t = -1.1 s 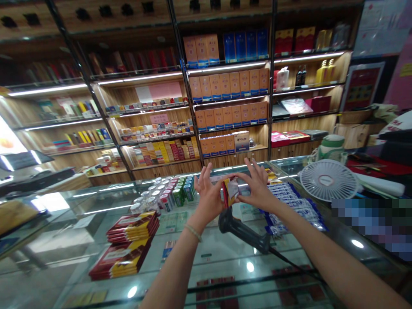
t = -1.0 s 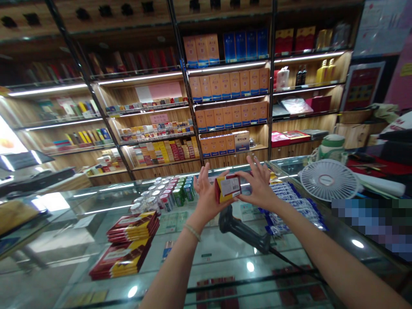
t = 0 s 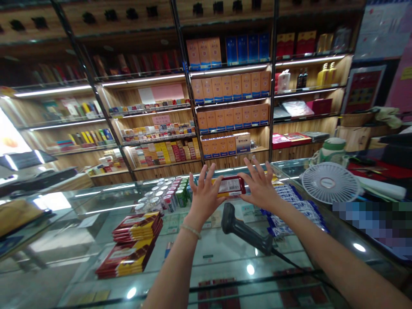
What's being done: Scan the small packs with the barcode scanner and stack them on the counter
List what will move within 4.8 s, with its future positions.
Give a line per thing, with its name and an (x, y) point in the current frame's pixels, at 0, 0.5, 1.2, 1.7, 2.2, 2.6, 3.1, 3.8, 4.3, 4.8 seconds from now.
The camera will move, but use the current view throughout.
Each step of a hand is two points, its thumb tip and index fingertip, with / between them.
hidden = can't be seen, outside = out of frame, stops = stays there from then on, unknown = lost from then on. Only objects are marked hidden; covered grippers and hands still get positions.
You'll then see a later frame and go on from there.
red and yellow snack pack: (230, 185) (225, 185) (223, 187) (221, 185) (221, 185) (221, 185) (221, 187) (220, 186) (220, 187) (227, 181)
black handheld barcode scanner: (243, 230) (243, 230) (240, 228) (244, 208) (245, 208) (240, 214) (239, 223) (242, 233) stops
left hand: (225, 197)/(223, 178) (220, 195)/(217, 178) (218, 197)/(216, 181) (216, 198)/(214, 181) (216, 197)/(214, 181) (217, 197)/(214, 181) (216, 197)/(214, 181) (217, 198)/(214, 181) (218, 199)/(215, 181) (223, 191)/(218, 177)
right hand: (240, 193)/(239, 177) (234, 202)/(238, 180) (233, 233)/(240, 220) (243, 221)/(243, 211) (246, 221)/(247, 211) (243, 223)/(243, 214) (235, 230)/(239, 219) (233, 206)/(236, 193) (234, 193)/(231, 178) (236, 191)/(238, 173)

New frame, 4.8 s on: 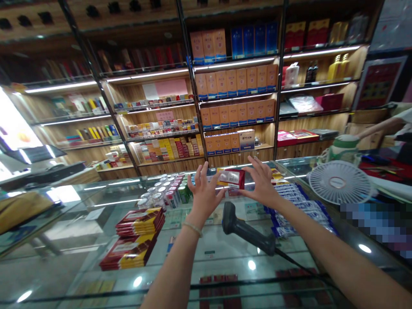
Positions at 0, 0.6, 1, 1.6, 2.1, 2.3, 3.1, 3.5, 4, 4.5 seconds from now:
red and yellow snack pack: (230, 179) (232, 185) (234, 182) (237, 181) (235, 182) (235, 178) (176, 207) (137, 228) (134, 231) (137, 228)
left hand: (225, 188)/(221, 174) (234, 189)/(230, 191) (225, 183)/(224, 186) (232, 192)/(217, 169) (223, 193)/(220, 174) (220, 188)/(218, 171) (153, 225)/(153, 199) (109, 255)/(113, 221) (102, 281)/(113, 246) (104, 279)/(115, 251)
right hand: (239, 189)/(241, 171) (233, 195)/(231, 179) (239, 190)/(241, 173) (245, 187)/(247, 173) (245, 186)/(246, 173) (244, 184)/(245, 170) (187, 217)/(190, 194) (145, 244)/(153, 215) (132, 271)/(145, 244) (131, 274)/(142, 248)

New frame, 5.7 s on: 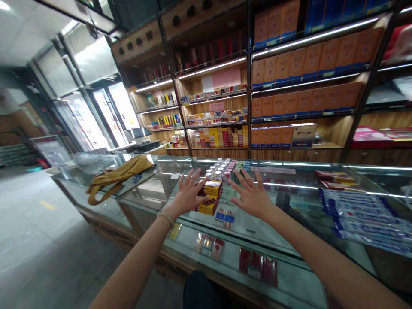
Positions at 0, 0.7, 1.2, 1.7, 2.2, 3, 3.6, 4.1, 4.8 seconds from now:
red and yellow snack pack: (333, 174) (333, 174) (333, 174) (333, 174) (333, 174) (333, 174) (334, 167) (333, 168) (302, 151)
left hand: (207, 197)/(208, 178) (260, 184)/(259, 166) (278, 180)/(276, 164) (307, 167)/(297, 152) (335, 166)/(322, 152) (338, 175)/(318, 174) (337, 175)/(320, 177) (331, 175)/(314, 172) (293, 159)/(286, 150)
right hand: (230, 199)/(228, 181) (285, 184)/(285, 168) (314, 179)/(316, 165) (341, 165)/(346, 152) (351, 168)/(356, 163) (349, 174)/(352, 170) (343, 173)/(351, 173) (338, 174)/(349, 170) (319, 157)/(321, 154)

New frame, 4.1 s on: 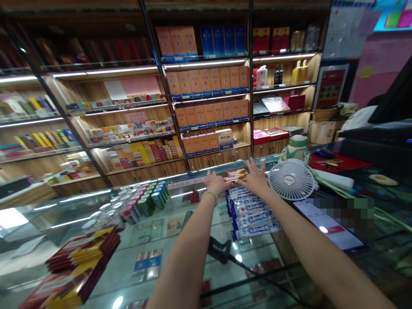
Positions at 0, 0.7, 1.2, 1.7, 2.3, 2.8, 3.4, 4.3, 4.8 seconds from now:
red and yellow snack pack: (235, 175) (201, 170) (183, 182) (185, 186) (188, 189) (189, 192) (178, 199) (189, 203) (185, 202)
left hand: (234, 183)/(225, 182) (197, 179)/(190, 171) (180, 193)/(171, 182) (180, 197)/(172, 185) (188, 199)/(172, 180) (192, 203)/(183, 184) (185, 197)/(178, 185) (199, 208)/(192, 188) (199, 211)/(190, 188)
right hand: (238, 180)/(245, 174) (216, 172)/(219, 169) (203, 189)/(204, 181) (202, 187)/(207, 185) (203, 187)/(206, 190) (198, 191)/(201, 193) (192, 198)/(184, 201) (201, 192)/(199, 192) (199, 193)/(202, 196)

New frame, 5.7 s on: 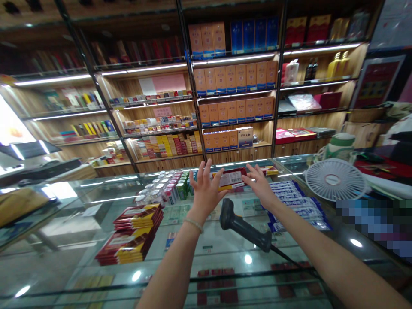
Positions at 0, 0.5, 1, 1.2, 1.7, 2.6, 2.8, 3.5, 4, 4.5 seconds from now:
red and yellow snack pack: (232, 179) (228, 178) (224, 178) (223, 178) (221, 179) stops
black handheld barcode scanner: (242, 226) (242, 226) (242, 226) (242, 226) (235, 223) (245, 215) (242, 217) (241, 210) (234, 212) (233, 214)
left hand: (228, 191)/(223, 171) (222, 191)/(220, 172) (218, 189)/(216, 172) (218, 190)/(216, 172) (217, 190)/(214, 173) stops
right hand: (241, 175)/(243, 181) (238, 178)/(239, 180) (231, 205)/(239, 184) (230, 222)/(237, 196) (229, 232)/(236, 216) (242, 229)/(243, 210) (239, 231)/(241, 211) (243, 223)/(243, 212) (240, 220)/(238, 209) (235, 221)/(237, 211)

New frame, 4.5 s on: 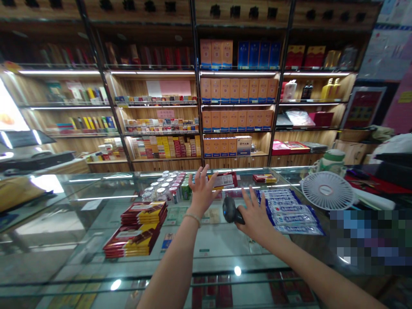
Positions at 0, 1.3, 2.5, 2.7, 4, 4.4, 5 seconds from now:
red and yellow snack pack: (225, 180) (226, 181) (237, 182) (243, 183) (238, 180) (238, 181) (231, 179)
black handheld barcode scanner: (237, 215) (241, 225) stops
left hand: (219, 191)/(217, 174) (221, 192)/(218, 175) (230, 190)/(229, 173) (234, 186)/(232, 180) (228, 182)/(220, 171) (225, 191)/(224, 171) (215, 189)/(217, 171)
right hand: (237, 221)/(239, 212) (236, 191)/(236, 181) (239, 192)/(242, 173) (241, 190)/(244, 174) (247, 187)/(249, 172) (246, 188)/(248, 174) (241, 188)/(243, 172)

